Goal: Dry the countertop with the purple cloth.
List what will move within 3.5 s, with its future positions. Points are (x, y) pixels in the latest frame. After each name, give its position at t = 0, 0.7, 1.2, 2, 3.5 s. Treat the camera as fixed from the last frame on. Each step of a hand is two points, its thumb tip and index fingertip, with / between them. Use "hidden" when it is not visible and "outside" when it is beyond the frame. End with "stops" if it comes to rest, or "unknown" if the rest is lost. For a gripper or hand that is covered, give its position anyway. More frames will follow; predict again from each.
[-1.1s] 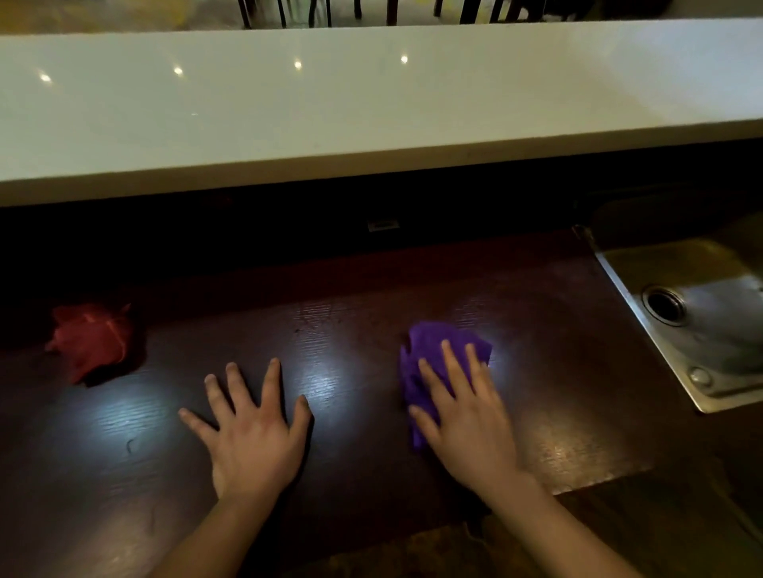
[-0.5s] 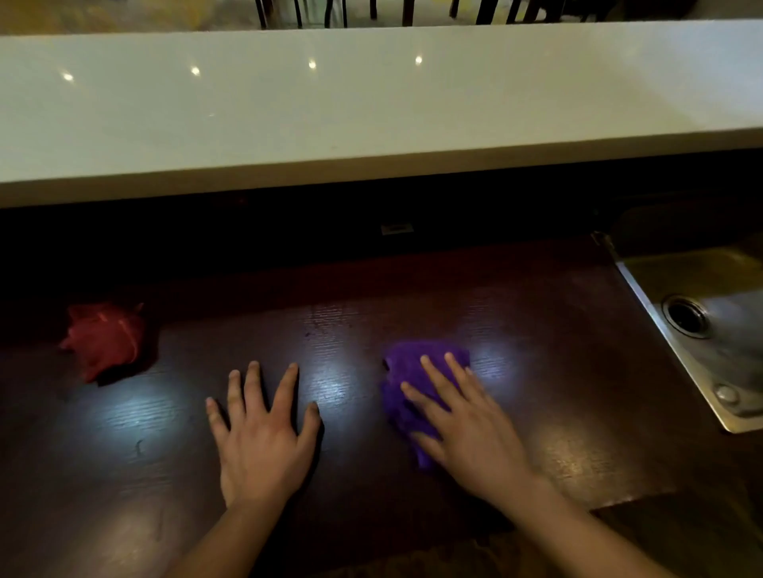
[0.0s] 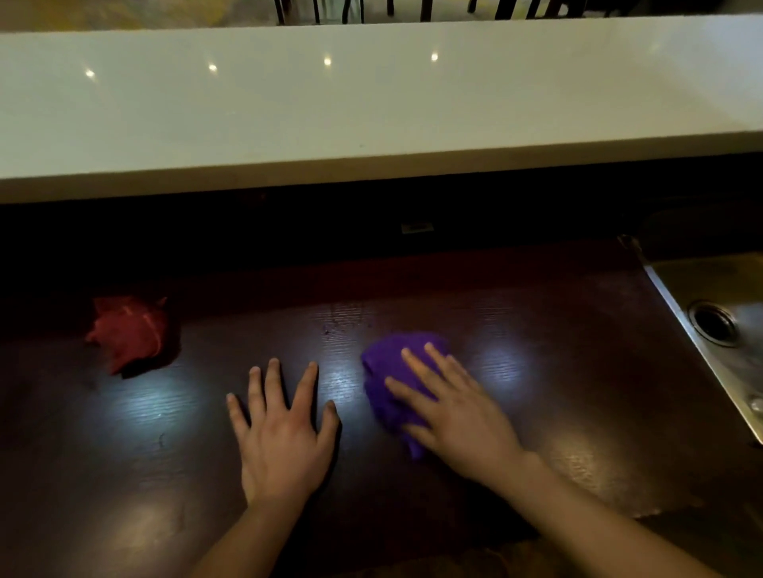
purple cloth: (405, 379) (364, 287) (273, 303) (609, 373) (168, 432)
left hand: (328, 405)/(308, 367) (319, 405)/(296, 370) (311, 409)/(296, 380) (312, 408)/(296, 378) (82, 487)/(87, 447)
right hand: (404, 429)/(391, 379) (342, 313)/(346, 279) (273, 345)/(264, 313) (592, 407)/(605, 377) (154, 503)/(147, 449)

